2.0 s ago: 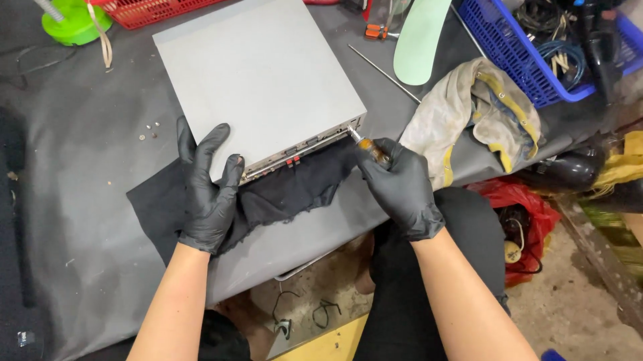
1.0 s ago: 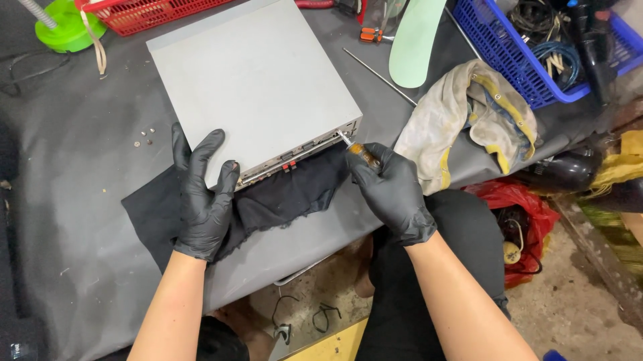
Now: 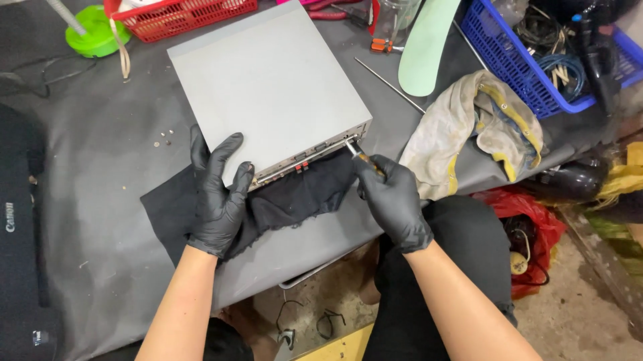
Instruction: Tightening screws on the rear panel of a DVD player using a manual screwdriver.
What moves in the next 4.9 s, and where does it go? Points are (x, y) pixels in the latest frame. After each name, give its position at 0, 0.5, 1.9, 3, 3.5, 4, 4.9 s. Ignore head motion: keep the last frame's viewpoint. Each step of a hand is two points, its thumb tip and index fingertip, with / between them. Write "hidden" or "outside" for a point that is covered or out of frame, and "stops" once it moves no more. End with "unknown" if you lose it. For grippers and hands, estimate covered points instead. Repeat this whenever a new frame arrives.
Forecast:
amber and black handled screwdriver: (365, 158) (333, 169) (327, 173) (325, 172) (319, 174) (325, 170) (325, 175)
right hand: (358, 162)/(356, 170) (328, 176)/(332, 167) (317, 181)/(329, 179) (315, 173)/(321, 191) (319, 168)/(321, 190) (328, 160)/(341, 190) (339, 174)/(337, 191)

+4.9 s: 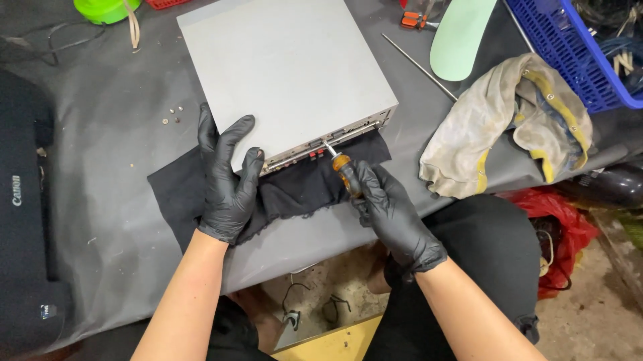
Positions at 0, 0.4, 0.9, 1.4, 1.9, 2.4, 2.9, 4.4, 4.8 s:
left hand: (257, 149)/(253, 122) (257, 150)/(250, 120) (253, 165)/(240, 129) (240, 194)/(239, 150) (245, 197)/(239, 144) (255, 207)/(252, 151) (255, 207)/(251, 155) (271, 202)/(275, 153) (278, 190)/(278, 147)
right hand: (357, 164)/(353, 182) (357, 173)/(365, 175) (335, 191)/(344, 178) (336, 195)/(355, 179) (331, 183)/(330, 195) (340, 179)/(337, 182) (351, 175)/(346, 179) (365, 168)/(334, 187) (347, 187)/(348, 163)

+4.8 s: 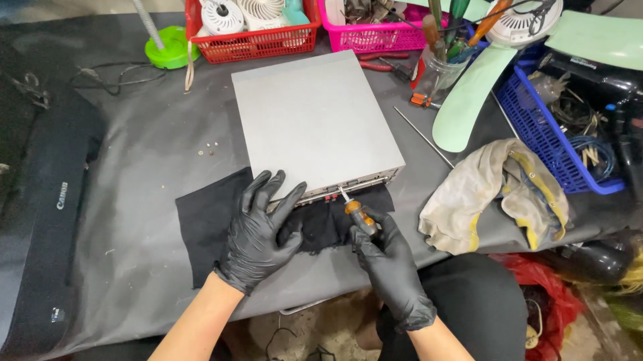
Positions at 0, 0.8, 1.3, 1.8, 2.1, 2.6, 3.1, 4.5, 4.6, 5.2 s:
amber and black handled screwdriver: (354, 209) (350, 210) (353, 209) (353, 209) (350, 210) (346, 211) (341, 221) stops
right hand: (356, 230)/(358, 209) (348, 236)/(360, 222) (350, 234)/(367, 216) (365, 221)/(363, 213) (350, 232)/(356, 220) (347, 221)/(340, 221) (347, 232)/(339, 243) (351, 229)/(346, 242) (350, 228)/(342, 238) (347, 226)/(343, 235)

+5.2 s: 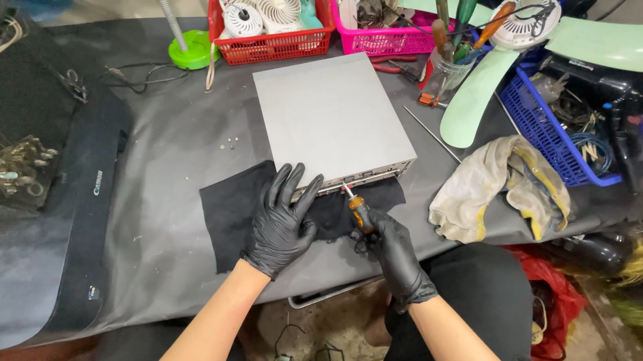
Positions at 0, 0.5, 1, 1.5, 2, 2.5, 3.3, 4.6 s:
amber and black handled screwdriver: (357, 205) (356, 203) (354, 203) (352, 201) (351, 203) (352, 203) (376, 199) (370, 198)
right hand: (363, 214)/(359, 222) (369, 214)/(361, 218) (351, 221)/(362, 205) (347, 215)/(357, 204) (356, 213)/(345, 218) (344, 222)/(356, 221) (381, 216)/(384, 210) (365, 213)/(375, 201)

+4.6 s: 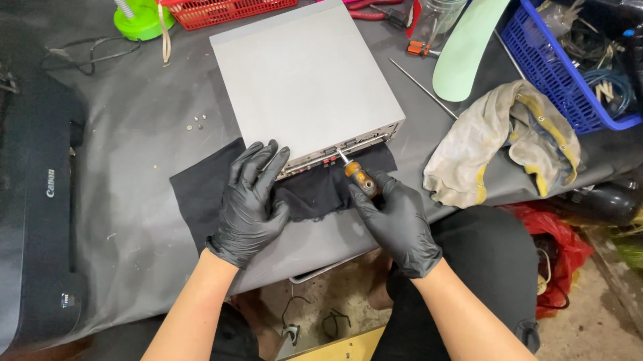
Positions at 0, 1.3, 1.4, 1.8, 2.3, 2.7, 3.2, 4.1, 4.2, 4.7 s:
left hand: (277, 203)/(289, 151) (274, 202)/(288, 151) (275, 203)/(287, 151) (282, 201)/(289, 150) (343, 203)/(345, 191) (353, 181)/(363, 184) (353, 181)/(359, 175) (351, 177)/(359, 173) (351, 177)/(355, 175) (354, 177)/(368, 170)
right hand: (349, 188)/(360, 173) (360, 178)/(359, 189) (358, 179)/(356, 184) (369, 174)/(363, 196) (373, 179)/(365, 200) (370, 177)/(356, 204) (347, 198)/(347, 196) (349, 195)/(354, 193) (346, 198)/(354, 193) (354, 194)/(357, 187)

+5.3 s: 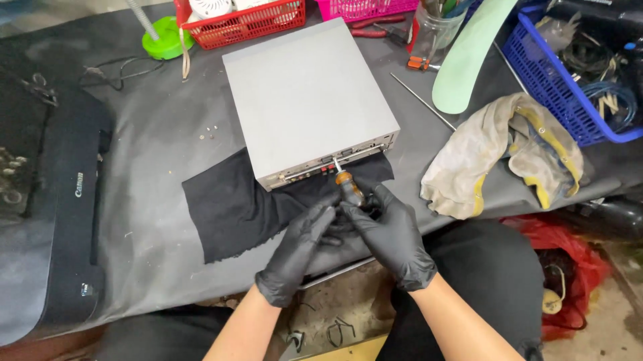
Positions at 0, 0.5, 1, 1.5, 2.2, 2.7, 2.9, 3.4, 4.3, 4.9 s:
amber and black handled screwdriver: (345, 179) (346, 179) (348, 177) (351, 176) (350, 179) (351, 176) (351, 177) (349, 178) (359, 181) (355, 177)
left hand: (337, 201)/(338, 196) (290, 207)/(263, 162) (284, 209)/(267, 158) (285, 211)/(266, 158) (276, 210)/(268, 161) (269, 206)/(271, 160) (266, 207)/(269, 159) (263, 210)/(267, 163) (269, 216)/(274, 168) (269, 221)/(274, 169)
right hand: (338, 206)/(350, 181) (341, 205)/(353, 182) (364, 188)/(350, 191) (353, 182)/(350, 197) (342, 191)/(355, 181) (370, 170)/(366, 199) (342, 191)/(355, 196) (350, 190)/(357, 202) (369, 184)/(363, 196) (356, 190)/(366, 182)

